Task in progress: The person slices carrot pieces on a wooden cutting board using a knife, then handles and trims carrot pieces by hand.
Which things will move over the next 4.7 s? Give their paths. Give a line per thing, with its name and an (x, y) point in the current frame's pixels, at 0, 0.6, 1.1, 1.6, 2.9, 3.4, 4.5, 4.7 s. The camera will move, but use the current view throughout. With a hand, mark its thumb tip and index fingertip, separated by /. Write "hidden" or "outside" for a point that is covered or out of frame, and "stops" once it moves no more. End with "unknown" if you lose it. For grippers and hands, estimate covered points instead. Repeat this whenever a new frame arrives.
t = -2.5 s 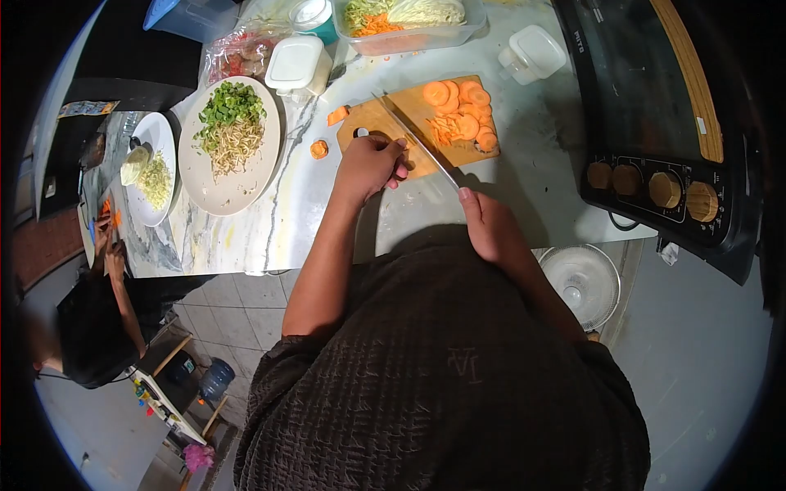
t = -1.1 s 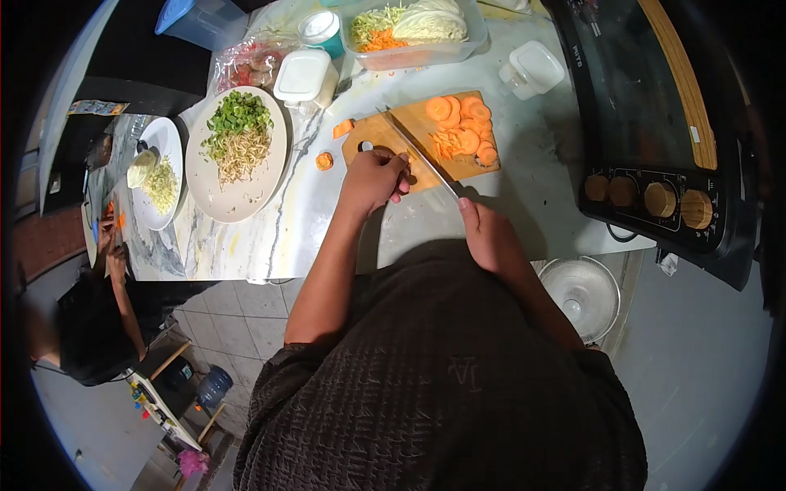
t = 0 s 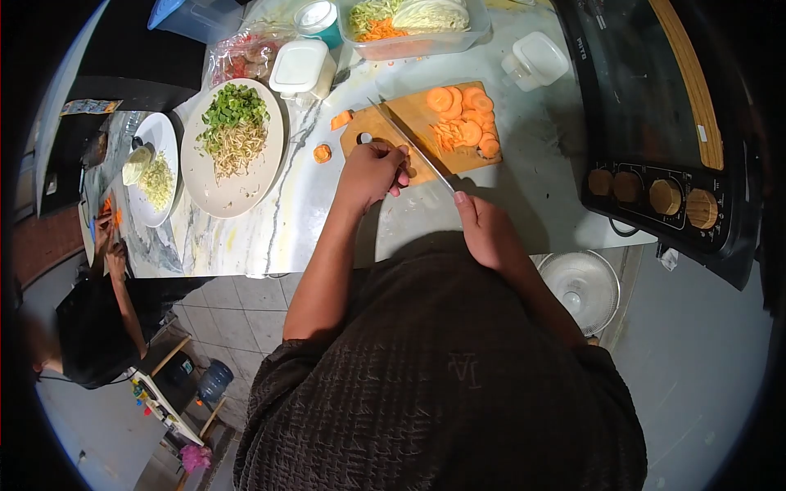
right hand: (458, 193)/(464, 218) (455, 194)/(463, 214) (462, 194)/(468, 216) (464, 195)/(466, 216) (448, 195)/(456, 213) (445, 196)/(451, 215) (442, 194)/(455, 205) (440, 190)/(452, 202)

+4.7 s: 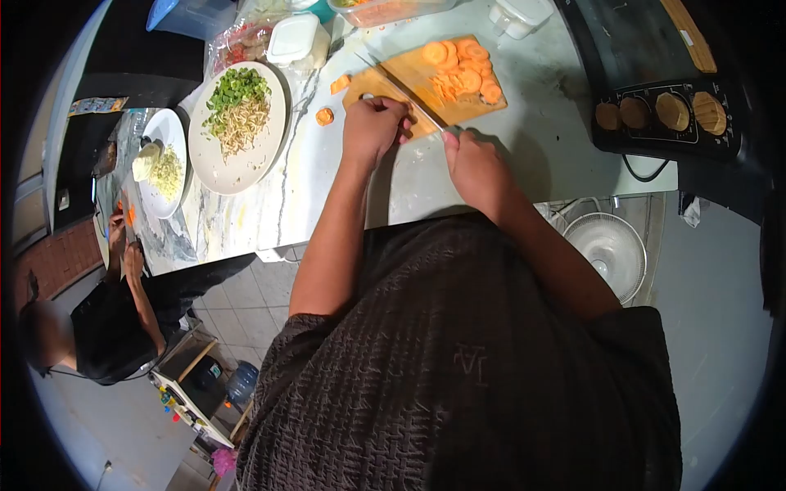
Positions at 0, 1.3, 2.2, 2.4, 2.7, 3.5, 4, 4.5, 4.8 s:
kitchen knife: (416, 102) (419, 97) (422, 97) (419, 98) (420, 99) (423, 95) (432, 91) (431, 90) (424, 100)
right hand: (446, 134)/(462, 149) (449, 130)/(461, 150) (454, 132)/(465, 156) (452, 133)/(462, 158) (450, 135)/(461, 158) (448, 130)/(465, 148) (465, 128)/(475, 150) (467, 125)/(476, 151) (459, 134)/(466, 157)

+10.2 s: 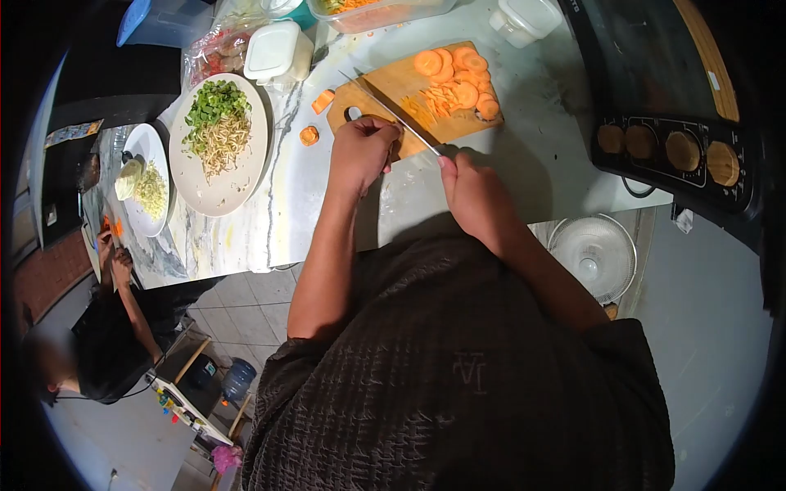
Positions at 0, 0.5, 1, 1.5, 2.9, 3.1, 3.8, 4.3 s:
right hand: (441, 160)/(456, 175) (458, 166)/(475, 178) (455, 160)/(470, 174) (449, 161)/(465, 177) (447, 157)/(460, 176) (448, 155)/(463, 172) (452, 147)/(468, 169) (450, 156)/(466, 177)

